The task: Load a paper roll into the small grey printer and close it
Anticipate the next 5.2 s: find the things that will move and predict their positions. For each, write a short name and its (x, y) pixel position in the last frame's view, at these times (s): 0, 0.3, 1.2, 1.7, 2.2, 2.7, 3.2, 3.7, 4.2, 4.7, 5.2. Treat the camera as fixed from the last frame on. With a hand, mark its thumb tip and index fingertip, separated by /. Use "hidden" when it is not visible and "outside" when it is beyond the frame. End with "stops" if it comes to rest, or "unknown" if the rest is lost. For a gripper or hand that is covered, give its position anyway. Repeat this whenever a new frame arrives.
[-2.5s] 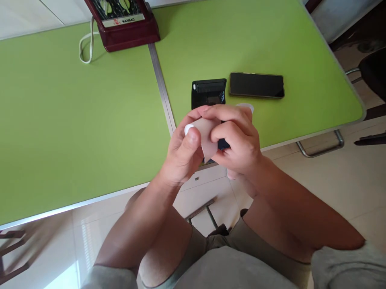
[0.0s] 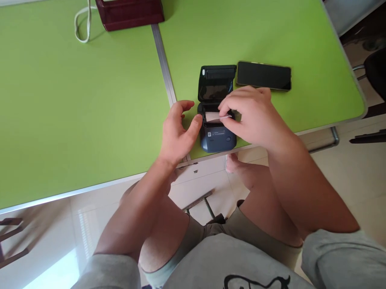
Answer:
white paper roll with narrow core: (215, 117) (216, 123) (222, 134) (223, 132) (223, 132) (223, 132) (223, 132) (223, 132) (218, 121) (224, 111) (284, 87)
left hand: (202, 116)/(196, 107) (219, 133)/(201, 97) (223, 138)/(212, 99) (214, 116)/(207, 100) (225, 155)/(199, 111) (225, 153)/(200, 115) (224, 152)/(202, 118) (222, 143)/(200, 117) (197, 114)/(177, 132) (197, 117)/(179, 133) (199, 118)/(182, 132)
right hand: (222, 115)/(222, 120) (222, 132)/(226, 138) (232, 110)/(246, 132) (220, 119)/(242, 127) (231, 110)/(243, 129) (228, 113)/(243, 130) (227, 127)/(241, 126) (239, 91)/(244, 97) (222, 115)/(215, 111) (228, 116)/(224, 102) (263, 93)/(271, 90)

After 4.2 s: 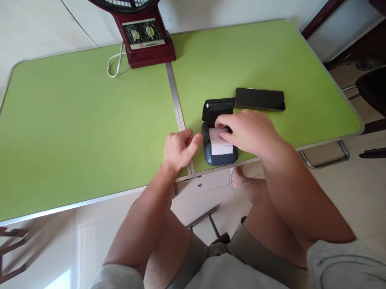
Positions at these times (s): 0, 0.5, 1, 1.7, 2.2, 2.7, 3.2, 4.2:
white paper roll with narrow core: (220, 137) (224, 130) (279, 108) (275, 112) stops
white paper roll with wide core: (248, 121) (248, 121) (248, 121) (244, 120) (228, 124) (228, 116) (224, 123) (220, 139)
left hand: (202, 133)/(185, 147) (202, 135)/(186, 148) (203, 136)/(188, 147) (202, 135)/(189, 148) (204, 134)/(190, 148) (203, 135)/(190, 149) (204, 136)/(191, 151) (206, 114)/(206, 102)
right hand: (224, 132)/(218, 129) (229, 133)/(225, 122) (261, 112)/(268, 110) (235, 127)/(238, 108) (229, 131)/(228, 114) (230, 124)/(230, 119) (228, 127)/(230, 125) (226, 148)/(226, 156)

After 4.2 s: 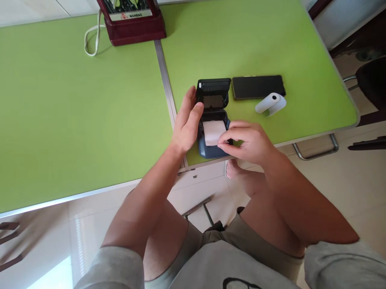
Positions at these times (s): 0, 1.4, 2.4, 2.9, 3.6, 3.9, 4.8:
white paper roll with wide core: (214, 131) (222, 140) (222, 134) (222, 134) (215, 128) (217, 123) (237, 107)
left hand: (199, 102)/(200, 89) (218, 143)/(197, 112) (212, 160)/(199, 124) (215, 160)/(199, 123) (215, 160)/(200, 125) (217, 159)/(199, 125) (218, 161)/(199, 124)
right hand: (221, 141)/(220, 149) (236, 111)/(216, 108) (221, 122)/(214, 107) (222, 118)/(223, 106) (219, 126)/(208, 118) (217, 123)/(208, 114) (231, 115)/(231, 105)

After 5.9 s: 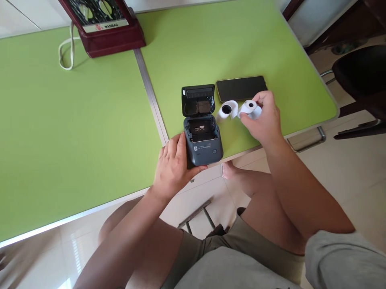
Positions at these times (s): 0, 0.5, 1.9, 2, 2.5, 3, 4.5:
white paper roll with narrow core: (250, 109) (208, 121) (206, 138) (209, 148) (206, 148) (206, 148) (207, 123)
left hand: (210, 167)/(187, 130) (209, 166)/(187, 132) (206, 166)/(204, 142) (206, 165)/(204, 142) (203, 164)/(197, 136) (208, 166)/(185, 130) (211, 166)/(186, 134)
right hand: (243, 115)/(251, 104) (213, 126)/(203, 119) (207, 119)/(214, 87) (216, 120)/(221, 105) (207, 133)/(230, 135) (212, 126)/(225, 140) (214, 128)/(205, 114)

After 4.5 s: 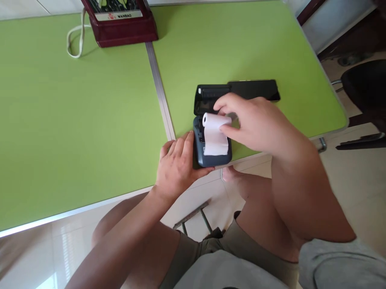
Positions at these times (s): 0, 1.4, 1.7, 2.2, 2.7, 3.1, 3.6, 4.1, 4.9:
white paper roll with narrow core: (217, 124) (268, 105) stops
white paper roll with wide core: hidden (236, 119) (236, 117) (214, 123) (213, 138) (216, 148) stops
left hand: (217, 168)/(193, 133) (216, 167)/(195, 132) (216, 167)/(193, 132) (216, 168)/(194, 132) (212, 166)/(209, 141) (212, 166)/(211, 142) (211, 167)/(205, 133) (212, 162)/(192, 126) (183, 130)/(164, 137)
right hand: (223, 129)/(215, 114) (228, 126)/(234, 106) (231, 124)/(230, 109) (218, 128)/(214, 124) (228, 128)/(225, 125) (244, 106)/(237, 97) (215, 133)/(212, 115) (227, 119)/(221, 115) (243, 112)/(238, 128)

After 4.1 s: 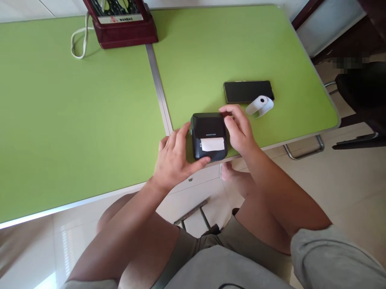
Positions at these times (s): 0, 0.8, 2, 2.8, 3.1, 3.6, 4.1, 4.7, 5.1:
left hand: (209, 158)/(190, 124) (182, 128)/(164, 134) (180, 135)/(172, 138) (183, 134)/(172, 139) (182, 133)/(172, 139) (189, 131)/(171, 139) (212, 165)/(194, 129) (213, 164)/(198, 129) (212, 163)/(192, 129)
right hand: (223, 118)/(217, 114) (237, 111)/(234, 126) (216, 109)/(238, 124) (215, 112)/(237, 129) (214, 112)/(236, 128) (214, 112)/(236, 128) (215, 111)/(235, 128) (215, 124)/(233, 129) (217, 134)/(233, 126)

